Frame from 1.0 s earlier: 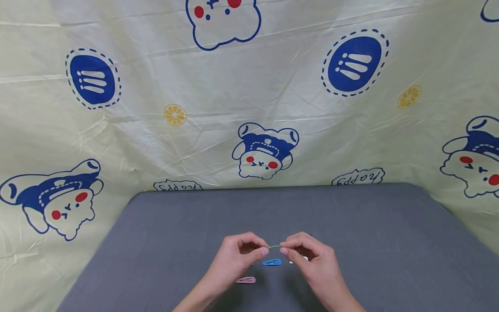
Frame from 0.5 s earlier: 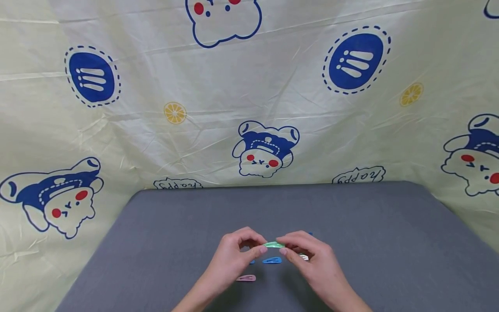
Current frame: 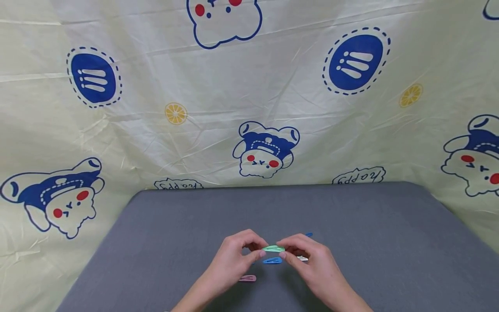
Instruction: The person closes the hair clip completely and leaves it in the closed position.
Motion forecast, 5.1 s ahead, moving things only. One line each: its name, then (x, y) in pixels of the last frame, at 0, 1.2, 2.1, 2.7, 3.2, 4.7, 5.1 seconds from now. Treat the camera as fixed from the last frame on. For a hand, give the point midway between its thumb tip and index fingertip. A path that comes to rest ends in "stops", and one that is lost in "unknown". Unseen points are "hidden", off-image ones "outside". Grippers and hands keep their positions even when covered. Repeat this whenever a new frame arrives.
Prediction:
green snap hair clip: (274, 249) (273, 263) (275, 270) (275, 274) stops
left hand: (275, 250) (274, 266) (275, 271) (276, 275) (276, 275) (291, 239) (295, 234)
right hand: (285, 247) (285, 261) (287, 269) (287, 272) (286, 273) (314, 236) (316, 229)

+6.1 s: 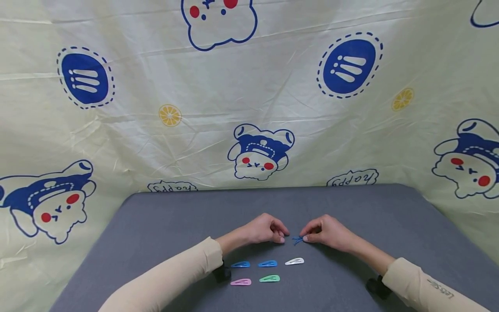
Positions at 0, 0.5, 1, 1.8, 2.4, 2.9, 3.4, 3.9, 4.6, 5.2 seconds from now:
blue snap hair clip: (299, 238) (299, 237) (297, 233) (284, 228) (278, 234) (274, 246) (272, 251) stops
left hand: (295, 236) (293, 236) (288, 233) (279, 229) (274, 232) (271, 245) (279, 251) stops
right hand: (309, 236) (309, 234) (307, 231) (295, 227) (291, 234) (288, 244) (285, 250) (285, 248) (286, 254) (286, 247)

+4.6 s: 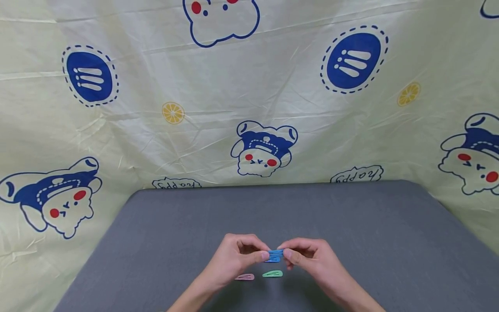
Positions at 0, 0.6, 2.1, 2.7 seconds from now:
blue snap hair clip: (275, 253) (275, 249) (290, 255) (299, 262)
left hand: (280, 253) (279, 250) (290, 257) (300, 265)
right hand: (289, 250) (289, 243) (301, 255) (311, 261)

